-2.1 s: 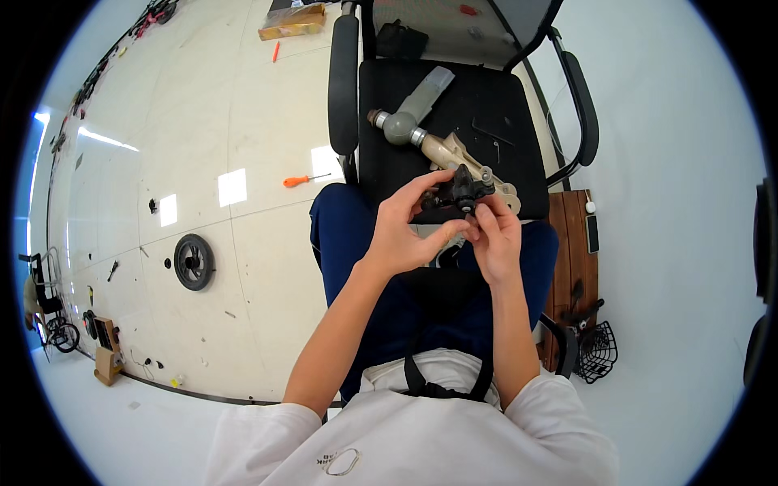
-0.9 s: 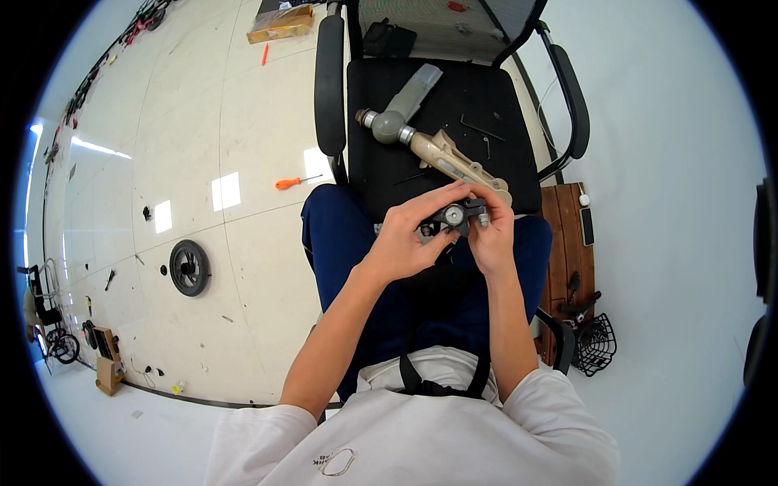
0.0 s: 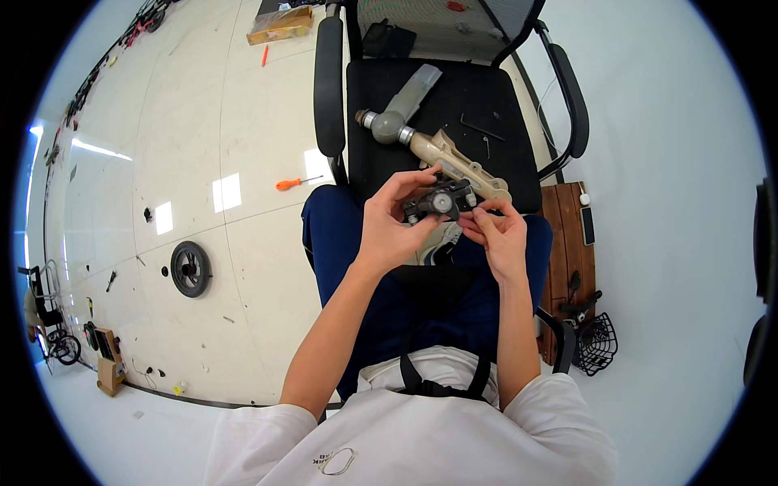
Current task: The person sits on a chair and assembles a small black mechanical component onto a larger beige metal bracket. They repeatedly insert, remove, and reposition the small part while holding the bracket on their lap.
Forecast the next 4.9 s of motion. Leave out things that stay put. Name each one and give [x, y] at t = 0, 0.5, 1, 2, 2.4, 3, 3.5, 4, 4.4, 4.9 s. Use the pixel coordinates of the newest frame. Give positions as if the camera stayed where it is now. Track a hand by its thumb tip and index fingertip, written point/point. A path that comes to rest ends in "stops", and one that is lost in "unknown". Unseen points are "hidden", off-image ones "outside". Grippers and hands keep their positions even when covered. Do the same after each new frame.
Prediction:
black brake caliper: [441, 202] [423, 196] [429, 198] [448, 200] [451, 202] [447, 199] stops
small silver bolt: [469, 215] [474, 209] [451, 197] [462, 215] [461, 212] hidden hidden hidden hidden hidden
left hand: [442, 213]/[433, 173] [406, 180]/[432, 196] [413, 184]/[440, 201] [433, 186]/[452, 186] [436, 192]/[455, 188] [436, 194]/[449, 186] [438, 195]/[451, 192] [436, 191]/[451, 192] [436, 193]/[450, 195] [435, 189]/[449, 198]
right hand: [475, 210]/[474, 206] [475, 217]/[475, 201] [453, 208]/[456, 193] [466, 222]/[466, 211] [465, 222]/[465, 213] [455, 218]/[466, 222] [457, 214]/[463, 219] [458, 218]/[468, 225] stops

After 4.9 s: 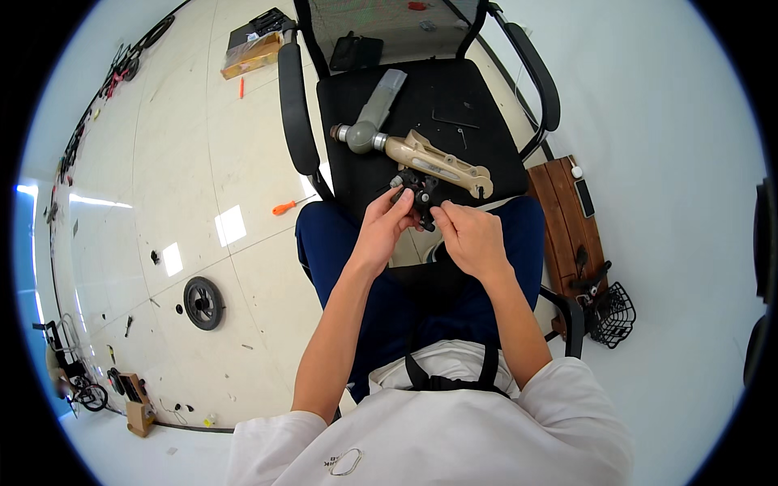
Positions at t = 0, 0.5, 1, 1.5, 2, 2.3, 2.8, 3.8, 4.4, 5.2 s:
small silver bolt: hidden hidden hidden [448, 223] [470, 212] [445, 201] [442, 193] hidden [444, 195] hidden
left hand: [408, 188]/[425, 194] [419, 193]/[430, 200] [423, 195]/[433, 206] [402, 197]/[427, 188] [391, 194]/[419, 179] [396, 198]/[424, 181] [405, 188]/[426, 180] [415, 190]/[429, 182] stops
right hand: [438, 216]/[446, 214] [437, 215]/[444, 216] [436, 223]/[446, 225] [438, 226]/[448, 223] [471, 218]/[467, 202] [449, 209]/[448, 195] [451, 204]/[453, 195] [452, 205]/[460, 200] [448, 201]/[455, 196] [449, 205]/[456, 195]

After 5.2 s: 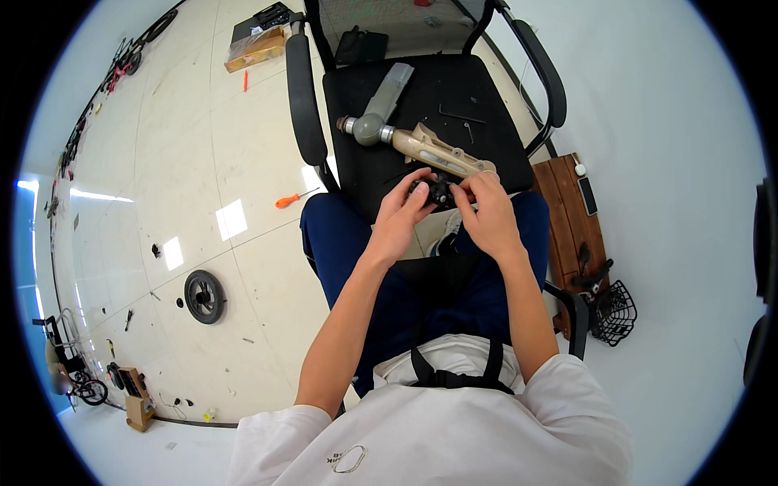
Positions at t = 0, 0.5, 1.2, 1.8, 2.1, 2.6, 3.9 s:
black brake caliper: [438, 192] [426, 187] [449, 184] [504, 203] [493, 225] [439, 221] [421, 220]
left hand: [422, 180]/[432, 171] [406, 173]/[419, 172] [442, 185]/[440, 174] [500, 221]/[491, 191] [490, 243]/[484, 220] [438, 228]/[438, 223] [408, 233]/[405, 225]
right hand: [457, 197]/[464, 187] [486, 160]/[491, 156] [497, 194]/[487, 191] [514, 198]/[509, 186] [494, 215]/[493, 205] [466, 233]/[459, 212] [468, 193]/[469, 184]

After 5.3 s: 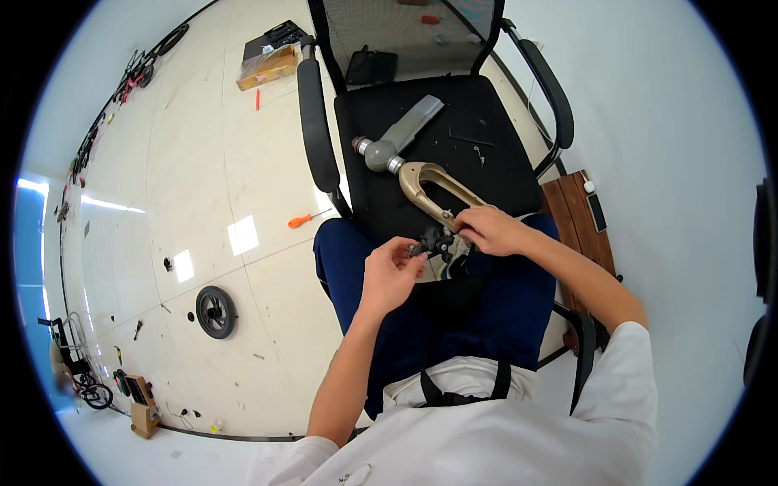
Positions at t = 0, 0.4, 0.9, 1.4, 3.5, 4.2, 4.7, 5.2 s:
black brake caliper: [435, 243] [435, 243] [434, 242] [431, 243] [492, 180] [473, 189] [473, 193] [480, 167]
beige metal fork with grey stem: [417, 180] [417, 181] [418, 180] [430, 164] [463, 157] stops
left hand: [422, 256]/[419, 251] [422, 257]/[418, 251] [423, 256]/[419, 250] [419, 255]/[417, 251] [473, 178]/[478, 168] [455, 183]/[459, 175] [460, 198]/[462, 183] [468, 170]/[470, 160]
right hand: [463, 231]/[460, 230] [459, 203]/[455, 207] [443, 227]/[452, 216] [474, 184]/[471, 175] [507, 176]/[494, 170] [488, 184]/[483, 187] [484, 202]/[485, 196] [491, 181]/[498, 168]

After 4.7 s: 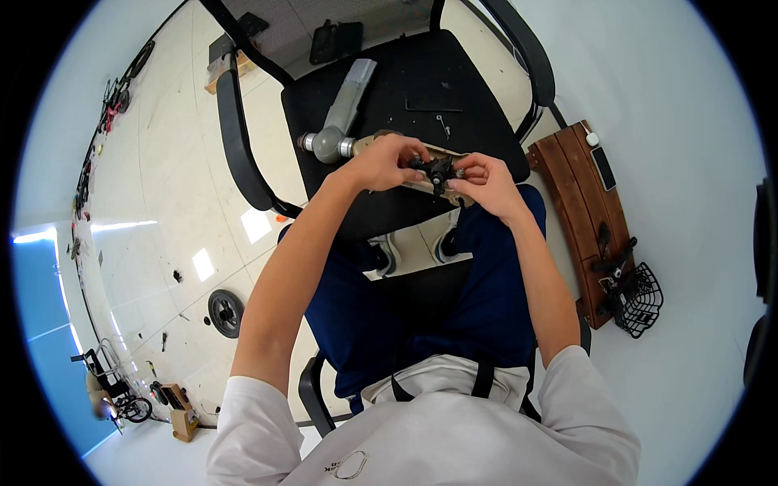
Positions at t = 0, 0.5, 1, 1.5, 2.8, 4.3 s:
black brake caliper: [438, 173] [444, 140] [444, 156] [431, 196] [448, 127] [449, 127]
beige metal fork with grey stem: [384, 153] [393, 149] [388, 146] [387, 136] stops
left hand: [422, 181]/[424, 162] [429, 146]/[433, 132] [424, 157]/[430, 146] [408, 201]/[417, 180] [434, 137]/[431, 125] [435, 135]/[432, 123]
right hand: [452, 181]/[454, 173] [458, 154]/[468, 136] [457, 169]/[463, 153] [446, 212]/[450, 200] [460, 138]/[464, 141] [473, 140]/[474, 132]

